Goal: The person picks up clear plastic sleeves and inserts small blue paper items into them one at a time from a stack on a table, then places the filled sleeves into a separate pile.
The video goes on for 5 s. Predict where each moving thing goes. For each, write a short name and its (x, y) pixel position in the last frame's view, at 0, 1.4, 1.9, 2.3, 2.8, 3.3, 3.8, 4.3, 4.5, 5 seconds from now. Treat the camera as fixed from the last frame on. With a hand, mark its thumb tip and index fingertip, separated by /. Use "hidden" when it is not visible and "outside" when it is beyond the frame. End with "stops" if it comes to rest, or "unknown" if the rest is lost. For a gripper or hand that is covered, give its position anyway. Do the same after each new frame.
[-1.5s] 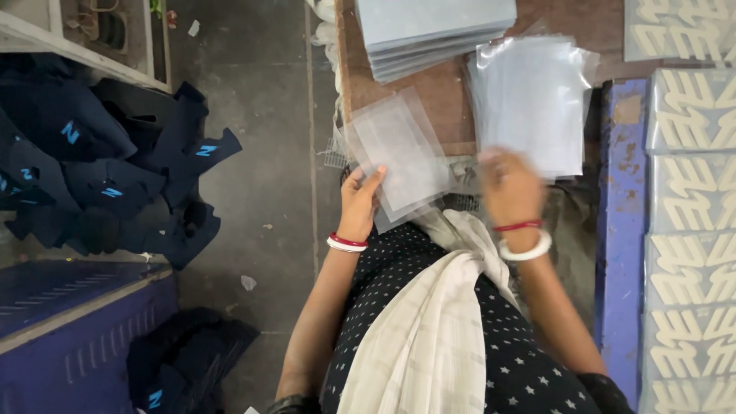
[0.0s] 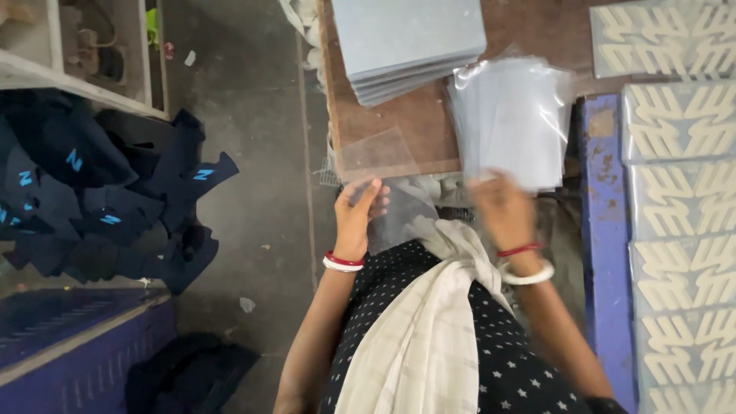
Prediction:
bundle of pale blue sheets: hidden hidden (447, 42) (460, 76) (423, 177) (416, 202) (402, 193) (378, 184) (380, 182) (374, 177)
clear plastic sheet: (385, 182) hidden hidden hidden (310, 151) stops
clear plastic sheet: hidden hidden hidden hidden hidden hidden hidden (377, 177) (485, 124) (509, 122)
clear plastic sheet: hidden hidden hidden hidden hidden hidden hidden hidden (406, 166) (417, 136)
left hand: (375, 186)/(375, 180) (429, 23)/(406, 35) (430, 11)/(408, 18) (359, 95)/(346, 64) (404, 196)/(419, 207) (398, 208)/(393, 188) (391, 203)/(385, 186) (373, 194)/(367, 183) (373, 193)/(364, 178) (379, 190)/(366, 175)
right hand: (473, 187)/(485, 171) (438, 99)/(457, 88) (432, 59)/(460, 71) (479, 100)/(511, 57) (427, 184)/(452, 145) (312, 148)/(297, 103) (423, 177)/(429, 154) (410, 201)/(407, 179) (491, 164)/(490, 148) (395, 184)/(415, 154)

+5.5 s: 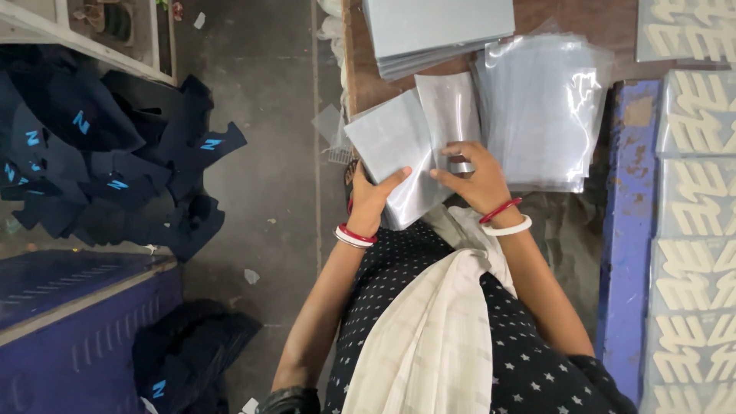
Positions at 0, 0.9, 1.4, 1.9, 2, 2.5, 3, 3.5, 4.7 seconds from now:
clear plastic sheet: (447, 124) (391, 125) (540, 108) (545, 111) hidden hidden hidden hidden hidden
clear plastic sheet: hidden hidden (392, 129) (387, 128) (391, 131) (419, 129) (522, 107) (543, 105) (548, 105)
left hand: (407, 172)/(391, 151) (380, 158)/(357, 132) (376, 163)/(361, 139) (378, 163)/(362, 138) (379, 164)/(365, 138) (384, 161)/(358, 133) (394, 162)/(357, 126) (398, 162)/(364, 129) (388, 160)/(371, 151)
right hand: (434, 173)/(446, 152) (408, 168)/(413, 165) (578, 128)/(610, 105) (438, 134)/(448, 111) (444, 144)/(439, 118) (495, 136)/(493, 125) (560, 133)/(562, 117) (479, 111)/(495, 77) (434, 158)/(453, 137)

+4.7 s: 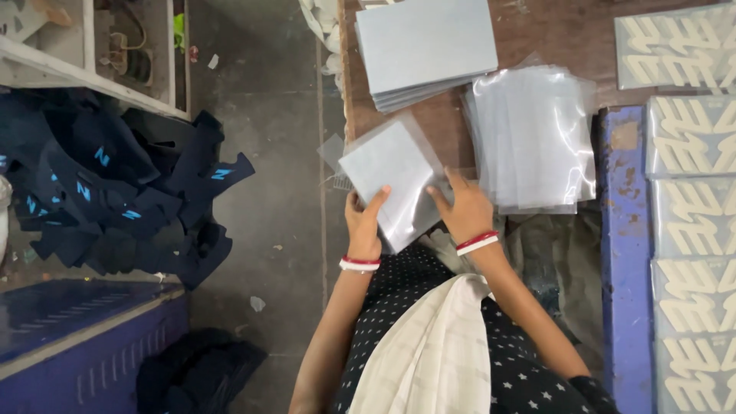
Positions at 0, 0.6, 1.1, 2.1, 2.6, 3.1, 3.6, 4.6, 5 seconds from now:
bundle of pale blue sheets: (393, 184) (392, 176) (391, 177) (381, 174) (381, 174) (383, 175) (388, 177) stops
clear plastic sheet: (403, 175) (401, 169) (401, 171) (523, 138) hidden hidden hidden hidden hidden
clear plastic sheet: hidden hidden hidden (386, 167) (387, 167) (526, 132) (527, 145) hidden hidden
clear plastic sheet: hidden hidden hidden hidden hidden (398, 164) (416, 159) (525, 139) hidden
clear plastic sheet: hidden hidden hidden hidden hidden hidden hidden (409, 168) (524, 137)
left hand: (385, 191)/(369, 182) (384, 180)/(365, 171) (373, 194)/(366, 175) (383, 195)/(367, 171) stops
right hand: (429, 189)/(447, 168) (436, 177)/(442, 164) (444, 169)/(445, 160) (394, 205)/(410, 160) (397, 211)/(408, 161) (551, 154)/(561, 138) (452, 159)/(457, 156) (454, 192)/(447, 168) (505, 162)/(527, 140)

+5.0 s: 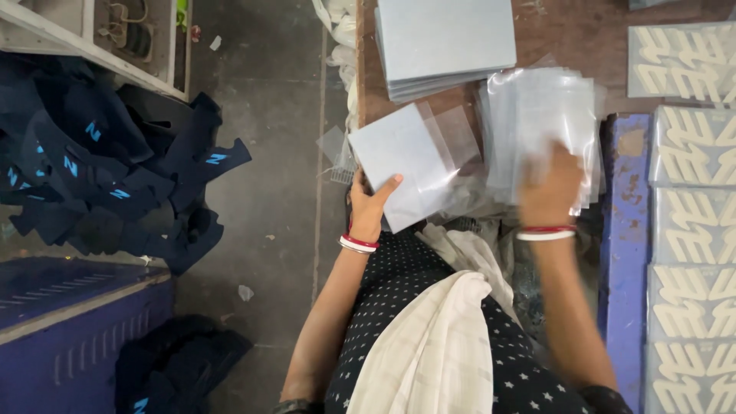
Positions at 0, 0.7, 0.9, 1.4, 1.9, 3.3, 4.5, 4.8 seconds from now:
clear plastic sheet: (431, 152) (549, 138) (546, 141) hidden hidden hidden hidden hidden
clear plastic sheet: hidden (415, 159) (415, 158) (556, 126) (544, 140) hidden hidden hidden
left hand: (399, 177)/(378, 157) (400, 178)/(375, 159) (401, 179)/(381, 160) (399, 177)/(379, 162) (395, 173)/(376, 157) (398, 192)/(374, 163) (405, 192)/(375, 180) (393, 194)/(373, 178)
right hand: (519, 160)/(543, 139) (596, 138)/(612, 127) (453, 164)/(465, 147) (601, 146)/(607, 138) (423, 174)/(444, 150) (440, 188)/(432, 161) (445, 194)/(446, 168) (468, 165)/(470, 165)

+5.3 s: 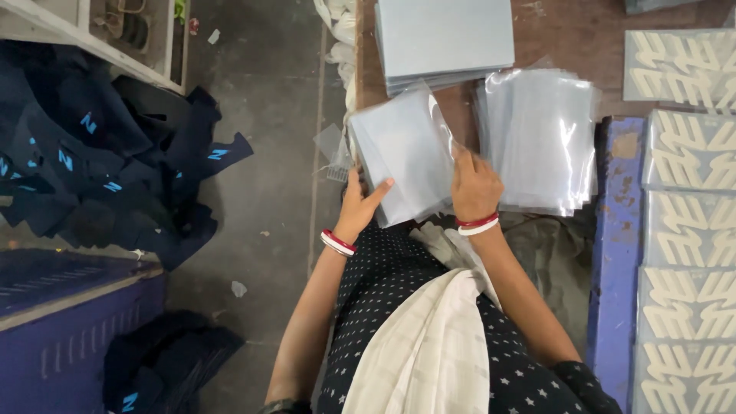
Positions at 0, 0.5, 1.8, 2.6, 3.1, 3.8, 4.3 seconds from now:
clear plastic sheet: (408, 149) (543, 134) (549, 141) hidden hidden hidden hidden
clear plastic sheet: hidden (419, 152) (416, 177) (542, 137) hidden hidden hidden
clear plastic sheet: hidden hidden hidden (405, 176) (537, 139) hidden hidden
right hand: (459, 156)/(457, 143) (586, 148)/(595, 134) (464, 173)/(465, 161) (458, 168)/(458, 163) (444, 171)/(456, 150) (431, 166)/(443, 143) (390, 200)/(406, 164)

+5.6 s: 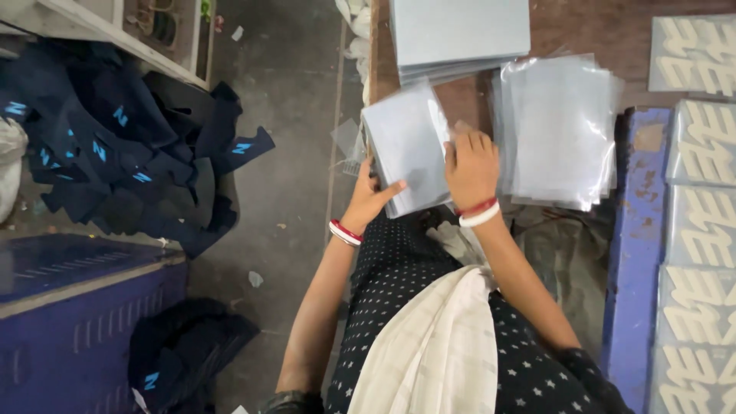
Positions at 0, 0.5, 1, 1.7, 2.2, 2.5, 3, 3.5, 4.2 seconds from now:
clear plastic sheet: (416, 144) (424, 144) (555, 122) (549, 124) hidden hidden hidden hidden hidden
clear plastic sheet: hidden hidden (422, 145) (565, 90) (551, 124) hidden hidden hidden hidden
clear plastic sheet: hidden hidden hidden (423, 144) (408, 144) (568, 91) (556, 125) hidden hidden
right hand: (447, 145)/(454, 139) (457, 148)/(464, 140) (567, 145)/(585, 129) (591, 137)/(592, 126) (445, 147)/(446, 138) (601, 124)/(607, 117) (430, 165)/(453, 140) (434, 173)/(440, 150) (412, 202)/(421, 170)

